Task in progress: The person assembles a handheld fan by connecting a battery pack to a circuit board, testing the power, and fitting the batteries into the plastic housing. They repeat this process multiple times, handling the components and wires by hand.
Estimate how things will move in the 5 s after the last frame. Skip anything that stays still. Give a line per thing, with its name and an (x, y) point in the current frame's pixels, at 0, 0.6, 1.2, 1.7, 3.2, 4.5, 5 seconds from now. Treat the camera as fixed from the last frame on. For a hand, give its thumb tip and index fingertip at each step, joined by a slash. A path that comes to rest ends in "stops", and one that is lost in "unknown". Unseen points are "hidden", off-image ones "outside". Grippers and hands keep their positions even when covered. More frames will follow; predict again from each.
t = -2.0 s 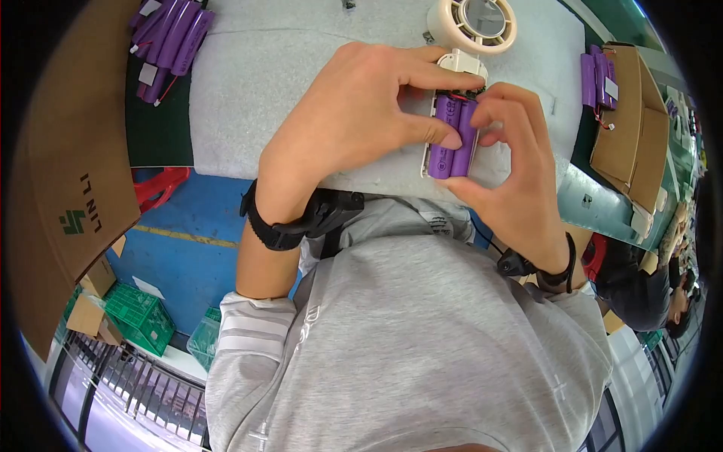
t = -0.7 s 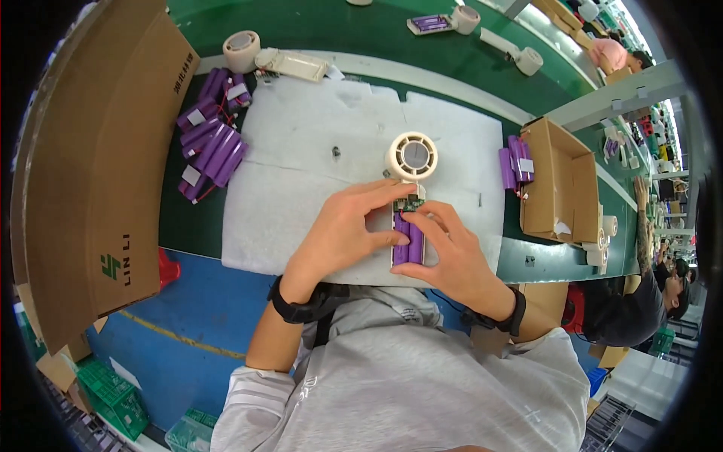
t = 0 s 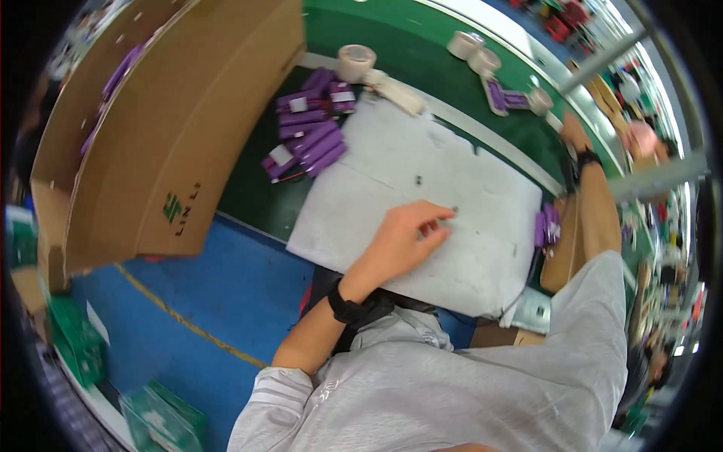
cream handheld fan housing: (555, 122) (532, 134) (467, 238) stops
purple battery pack: (317, 140) (304, 142) (468, 196) (487, 250) (498, 264) (495, 258) (491, 260)
left hand: (444, 233)/(451, 217) (327, 163)/(312, 124) (463, 224)/(468, 177) (451, 241)/(451, 225) (460, 250)/(458, 243) (457, 253)/(465, 233) (455, 250)/(459, 228)
right hand: (563, 123)/(561, 115) (543, 150)/(538, 137) (500, 257)/(488, 232) (470, 242)/(474, 230) (476, 270)/(473, 254) (471, 253)/(470, 248) (465, 253)/(465, 250)

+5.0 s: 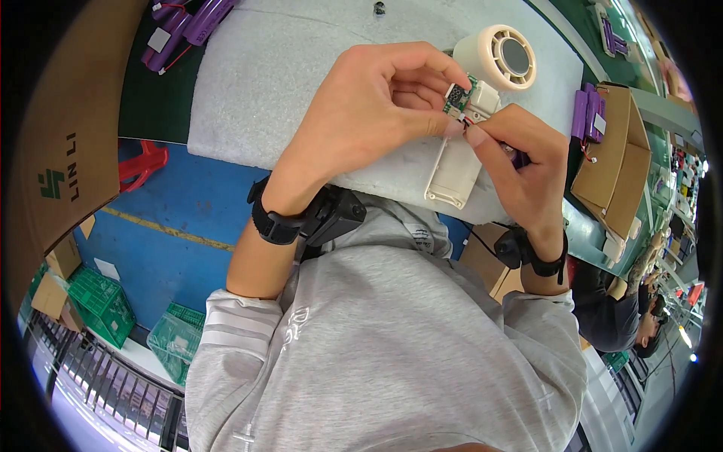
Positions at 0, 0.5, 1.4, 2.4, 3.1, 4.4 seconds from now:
purple battery pack: (516, 156) (509, 156) (513, 140) (523, 147) (525, 150) (512, 151)
small green circuit board: (459, 98) (465, 104) (481, 115) (474, 120) (473, 114) (471, 120)
left hand: (456, 126)/(465, 89) (438, 127)/(464, 96) (448, 120)/(469, 102) (458, 132)/(484, 101) (456, 128)/(478, 94) (445, 126)/(484, 109)
right hand: (474, 133)/(473, 128) (472, 131)/(473, 126) (475, 125)/(488, 86) (487, 128)/(491, 111) (487, 125)/(495, 106) (529, 165)/(536, 154)

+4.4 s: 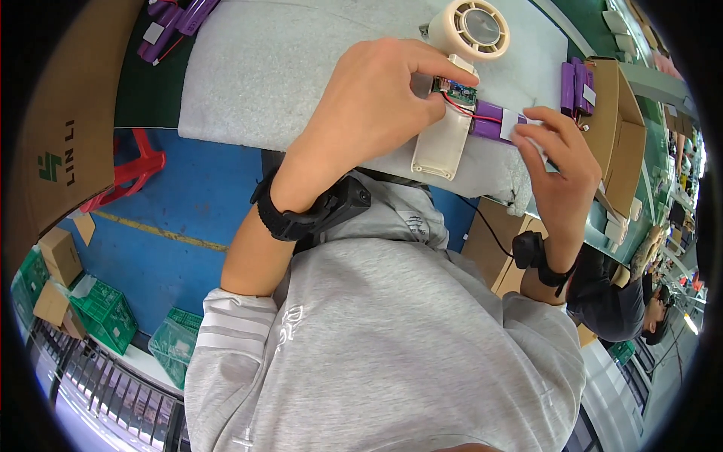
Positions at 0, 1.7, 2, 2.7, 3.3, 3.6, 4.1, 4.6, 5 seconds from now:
cream handheld fan housing: (459, 84) (460, 64) (451, 57) (445, 58) (447, 53) (445, 53) (448, 53) (450, 46) (448, 53)
purple battery pack: (500, 123) (495, 127) (494, 149) (469, 147) (452, 126) (440, 129) (443, 119) (442, 110) (437, 121)
small green circuit board: (455, 92) (445, 77) (443, 71) (456, 76) (456, 75) (454, 78) (454, 76) (442, 78) (439, 85)
left hand: (430, 99)/(467, 80) (414, 85)/(445, 60) (420, 84)/(448, 55) (432, 86)/(461, 63) (428, 77)/(463, 61) (430, 78)/(457, 63) (429, 91)/(456, 65) (429, 119)/(456, 66) (421, 127)/(450, 67)
right hand: (520, 135)/(525, 124) (480, 139)/(475, 91) (486, 164)/(458, 95) (463, 192)/(464, 111) (447, 168)/(453, 99) (434, 170)/(447, 104) (438, 165)/(452, 126) (435, 121)/(456, 84) (441, 132)/(448, 102)

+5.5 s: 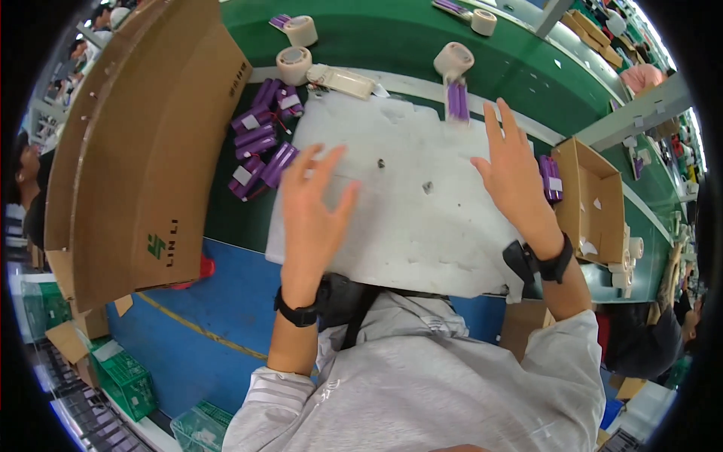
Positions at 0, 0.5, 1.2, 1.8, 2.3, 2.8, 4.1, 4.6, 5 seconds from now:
cream handheld fan housing: (321, 76) (326, 74) (387, 115) (432, 206) stops
purple battery pack: (279, 165) (276, 166) (329, 182) (494, 207) (459, 218) (458, 220) (467, 220) (461, 207) (464, 218)
small green circuit board: hidden hidden (370, 121) (396, 164) (418, 206) (415, 203) (408, 213) (404, 215) (411, 214)
left hand: (355, 191)/(343, 150) (291, 172)/(278, 142) (329, 179)/(311, 156) (459, 229)/(461, 207) (413, 216)/(420, 195) (404, 221)/(426, 200) (424, 222)/(419, 218) (421, 212)/(418, 213) (417, 228)/(419, 208)
right hand: (475, 158)/(483, 114) (377, 95)/(379, 76) (428, 138)/(439, 139) (510, 188)/(488, 187) (437, 218)/(447, 211) (435, 218)/(446, 210) (440, 228)/(439, 209) (437, 219)/(435, 209) (438, 221)/(433, 211)

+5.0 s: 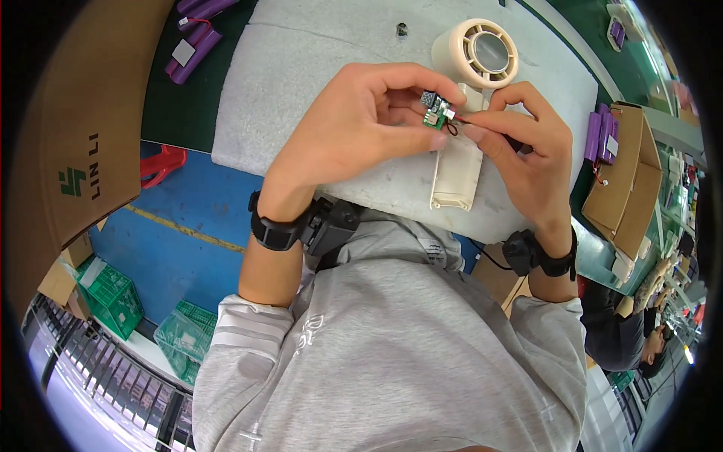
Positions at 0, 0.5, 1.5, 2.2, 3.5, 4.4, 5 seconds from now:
purple battery pack: (517, 141) (514, 143) (508, 151) (504, 151) (502, 154) (494, 161) (510, 156)
small green circuit board: (437, 110) (447, 102) (458, 108) (469, 114) (472, 116) (469, 111) (469, 118)
left hand: (443, 133)/(450, 105) (437, 137)/(452, 88) (428, 127)/(460, 93) (424, 127)/(453, 101) (423, 126)/(454, 108) (433, 132)/(463, 105) (445, 139)/(465, 102)
right hand: (472, 129)/(469, 113) (475, 136)/(470, 122) (466, 144)/(470, 135) (467, 130)/(476, 94) (466, 133)/(476, 96) (466, 127)/(474, 98) (478, 131)/(483, 114)

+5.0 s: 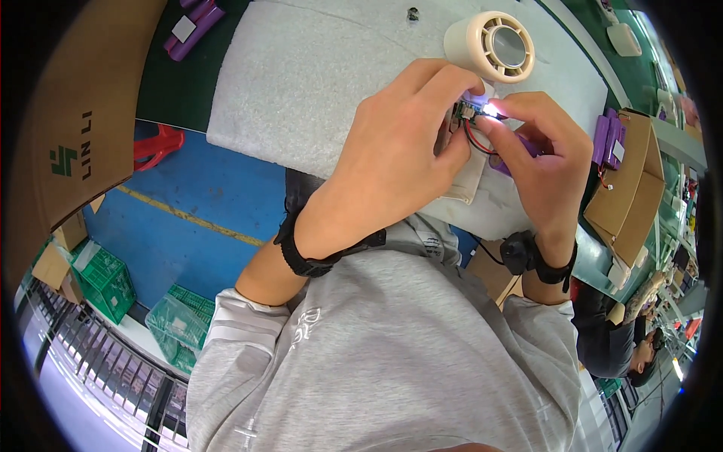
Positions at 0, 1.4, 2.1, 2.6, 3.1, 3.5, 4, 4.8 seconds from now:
cream handheld fan housing: (477, 96) (472, 101) (474, 100) (457, 101) (450, 91) (455, 93) (463, 95) (469, 82)
purple battery pack: (517, 153) (518, 149) (515, 149) (490, 142) (494, 142) (491, 138) (513, 147) (512, 185)
small green circuit board: (478, 110) (471, 106) (472, 117) (455, 114) (451, 107) (455, 106) (458, 108) (469, 99)
left hand: (452, 130)/(475, 92) (457, 127)/(484, 89) (442, 125)/(485, 107) (430, 127)/(468, 105) (426, 116)/(461, 92) (428, 115)/(462, 92) (432, 119)/(468, 95) (446, 109)/(482, 85)
right hand: (486, 124)/(493, 107) (485, 118)/(493, 102) (524, 153)/(535, 131) (502, 170)/(510, 165) (506, 159)/(508, 155) (500, 158)/(510, 146) (606, 178)/(610, 160) (511, 216)/(488, 121)

